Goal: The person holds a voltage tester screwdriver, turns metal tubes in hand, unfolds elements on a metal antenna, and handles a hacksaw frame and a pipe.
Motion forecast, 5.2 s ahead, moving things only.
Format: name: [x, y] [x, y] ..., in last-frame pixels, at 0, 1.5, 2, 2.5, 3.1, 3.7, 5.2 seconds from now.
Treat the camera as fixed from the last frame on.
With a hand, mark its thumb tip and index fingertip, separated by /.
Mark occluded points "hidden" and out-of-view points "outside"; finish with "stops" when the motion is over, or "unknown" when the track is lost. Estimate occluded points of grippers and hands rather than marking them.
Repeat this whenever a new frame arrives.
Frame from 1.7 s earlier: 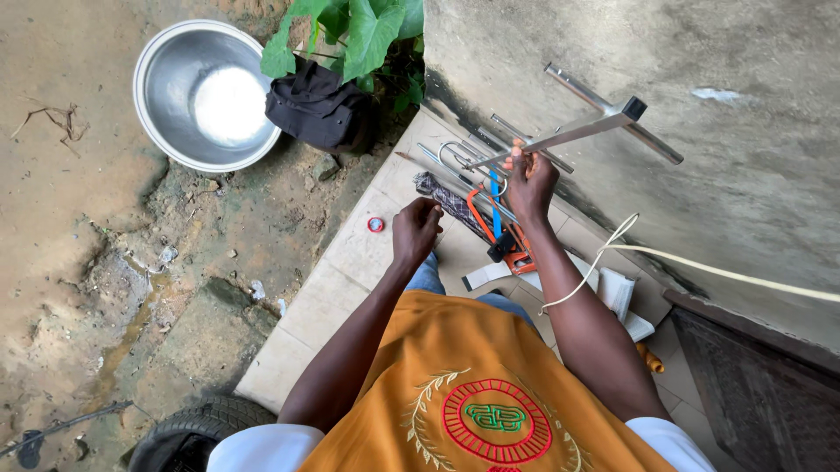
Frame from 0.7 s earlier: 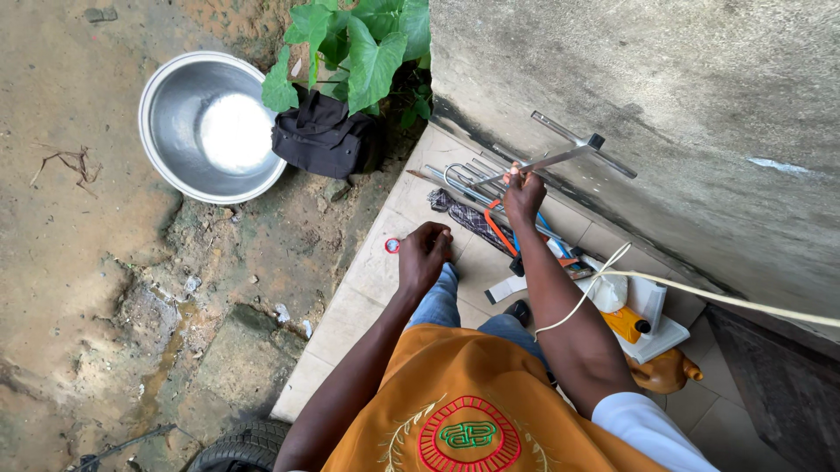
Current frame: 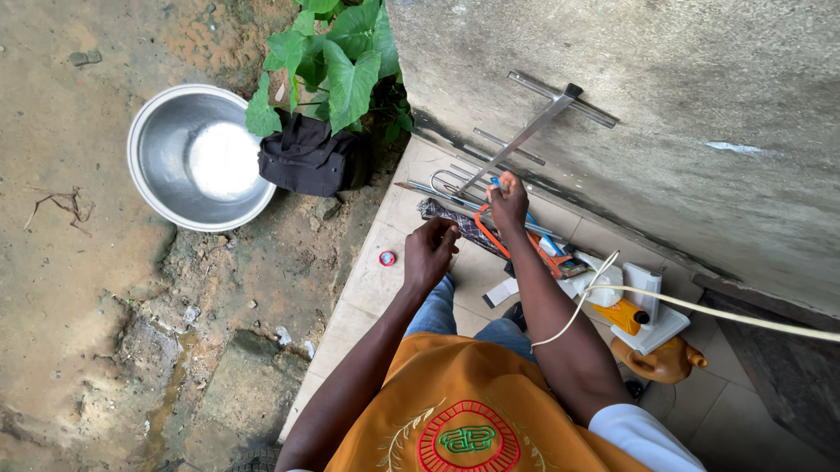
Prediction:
left hand: [454, 228]/[457, 227] [526, 365]/[522, 302] [516, 400]/[494, 343] [362, 402]/[363, 373] outside outside outside
right hand: [493, 185]/[503, 173] [480, 331]/[461, 299] [453, 346]/[441, 321] [404, 364]/[382, 367] outside outside outside

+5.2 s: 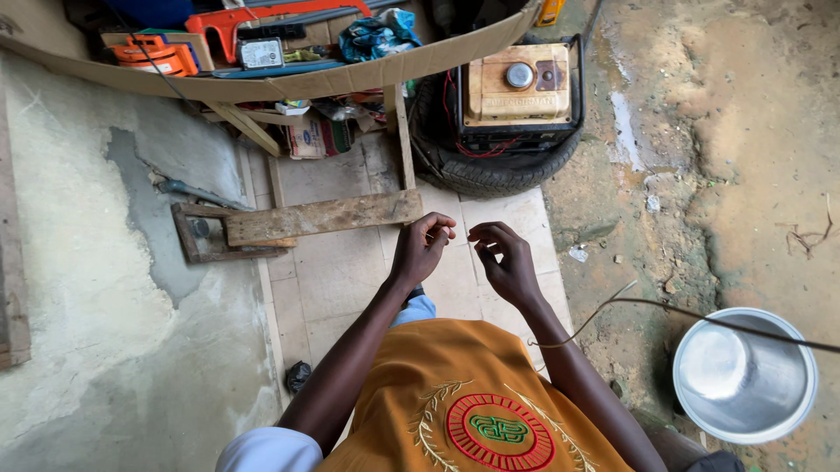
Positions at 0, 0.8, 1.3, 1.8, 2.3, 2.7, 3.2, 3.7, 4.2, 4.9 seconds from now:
orange hacksaw: [269, 22] [269, 22] [269, 22] [269, 22] [269, 22] [269, 22] [275, 30] [261, 12] outside [250, 36]
left hand: [446, 230]/[453, 226] [369, 162]/[372, 158] [346, 109]/[350, 102] [272, 50]/[271, 43] [244, 18]/outside [240, 16]/outside [235, 11]/outside [234, 8]/outside [236, 10]/outside outside
right hand: [480, 246]/[470, 235] [403, 153]/[388, 143] [375, 97]/[357, 88] [299, 50]/[285, 34] [263, 9]/outside [279, 9]/outside [277, 9]/[284, 6] outside outside outside

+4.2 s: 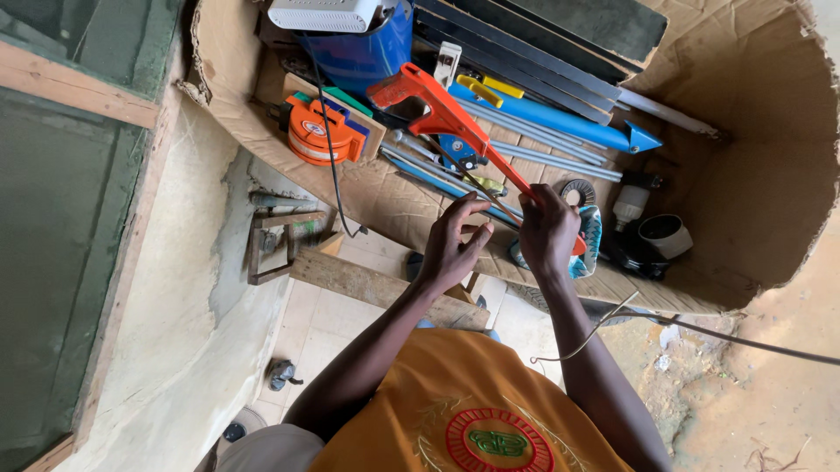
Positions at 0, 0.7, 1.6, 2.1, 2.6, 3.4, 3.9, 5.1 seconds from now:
orange hacksaw: [472, 144] [482, 228] [484, 438] outside outside outside outside outside
left hand: [491, 223]/[489, 202] [544, 278]/[530, 241] outside outside outside outside outside outside
right hand: [526, 197]/[527, 194] [587, 262]/[581, 250] outside outside outside outside outside outside

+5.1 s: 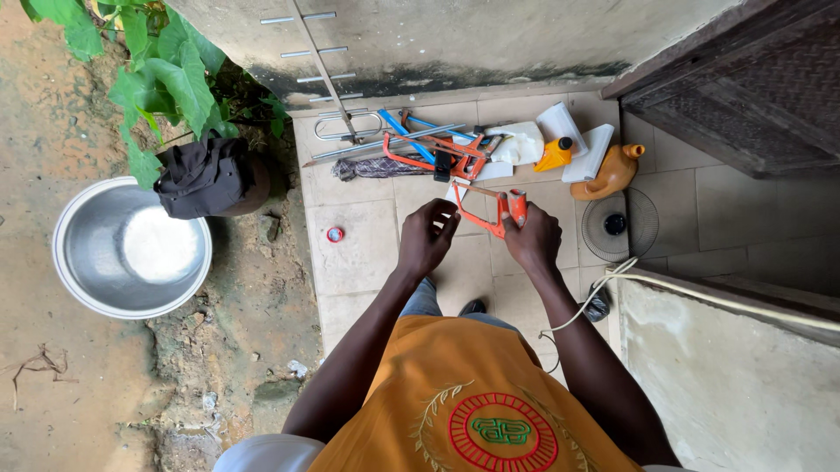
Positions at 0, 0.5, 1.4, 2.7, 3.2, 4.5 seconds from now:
orange hacksaw: [490, 210] [452, 162] [429, 122] [482, 125] stops
left hand: [456, 215]/[453, 211] [436, 216]/[434, 210] [445, 161]/[443, 157] [447, 168]/[446, 162] [444, 162]/[442, 158] [521, 238]/[511, 232]
right hand: [503, 216]/[516, 218] [506, 176]/[507, 179] [459, 118]/[455, 118] [462, 167]/[461, 169] [461, 164]/[458, 167] [537, 212]/[530, 212]

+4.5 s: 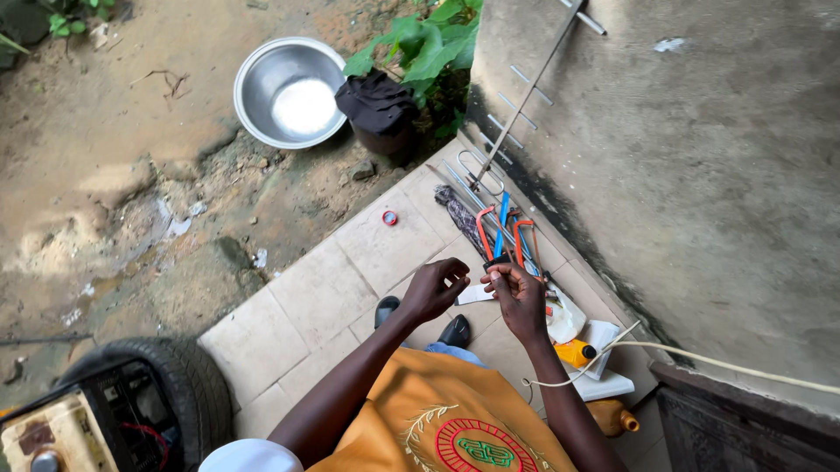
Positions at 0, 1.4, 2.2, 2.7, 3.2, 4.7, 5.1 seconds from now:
left hand: [466, 280]/[463, 273] [166, 302]/[170, 300] outside outside outside outside outside
right hand: [494, 274]/[489, 272] [165, 278]/[167, 282] outside outside outside outside outside

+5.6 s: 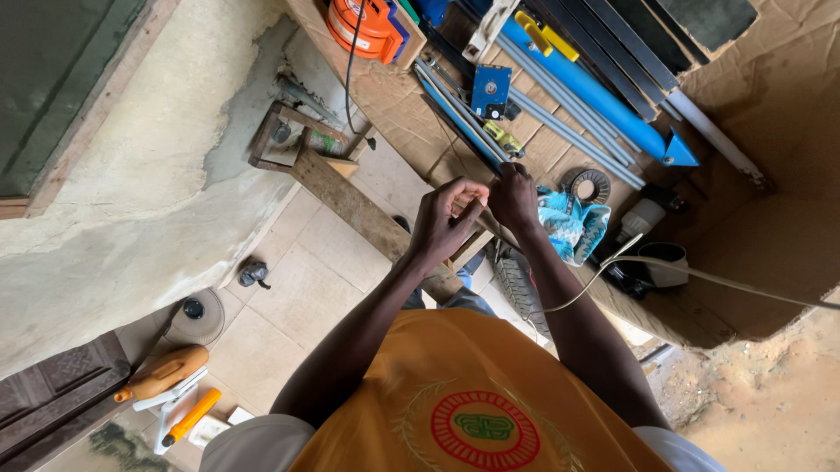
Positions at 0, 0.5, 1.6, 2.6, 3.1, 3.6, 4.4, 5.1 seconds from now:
blue metal tube with flattened end: [463, 125] [469, 122] [478, 131] [375, 232] [301, 327] [224, 425] outside outside
left hand: [484, 200]/[485, 192] [472, 192]/[477, 185] [471, 189]/[474, 186] [453, 238]/[461, 218] [364, 338]/[374, 319] [276, 453]/[289, 428] outside outside
right hand: [500, 184]/[501, 166] [501, 181]/[507, 167] [522, 189]/[516, 175] [479, 240]/[478, 220] [424, 339]/[421, 324] [345, 451]/[360, 441] outside outside

